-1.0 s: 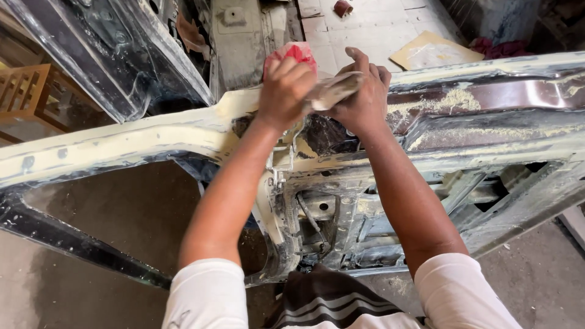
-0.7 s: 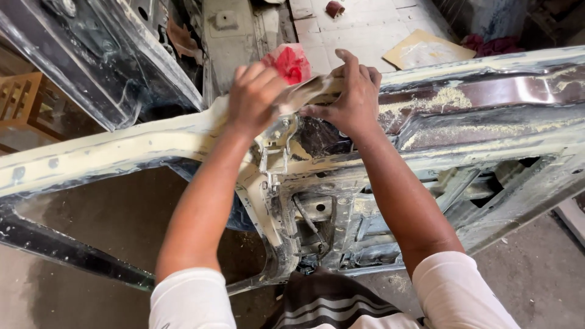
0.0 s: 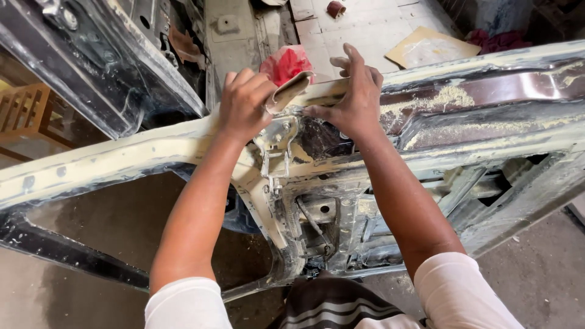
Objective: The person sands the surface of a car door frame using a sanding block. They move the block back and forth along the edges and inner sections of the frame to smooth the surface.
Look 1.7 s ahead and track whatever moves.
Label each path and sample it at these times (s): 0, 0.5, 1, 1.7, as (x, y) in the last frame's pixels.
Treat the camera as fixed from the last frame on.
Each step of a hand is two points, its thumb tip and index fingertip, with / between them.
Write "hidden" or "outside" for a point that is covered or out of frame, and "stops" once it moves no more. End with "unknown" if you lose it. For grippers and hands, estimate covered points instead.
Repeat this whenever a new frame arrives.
folded sandpaper sanding block: (287, 92) (305, 93) (325, 89) (247, 100)
left hand: (279, 86)/(278, 92) (290, 85)/(291, 89) (304, 89)/(302, 88) (264, 108)/(246, 109)

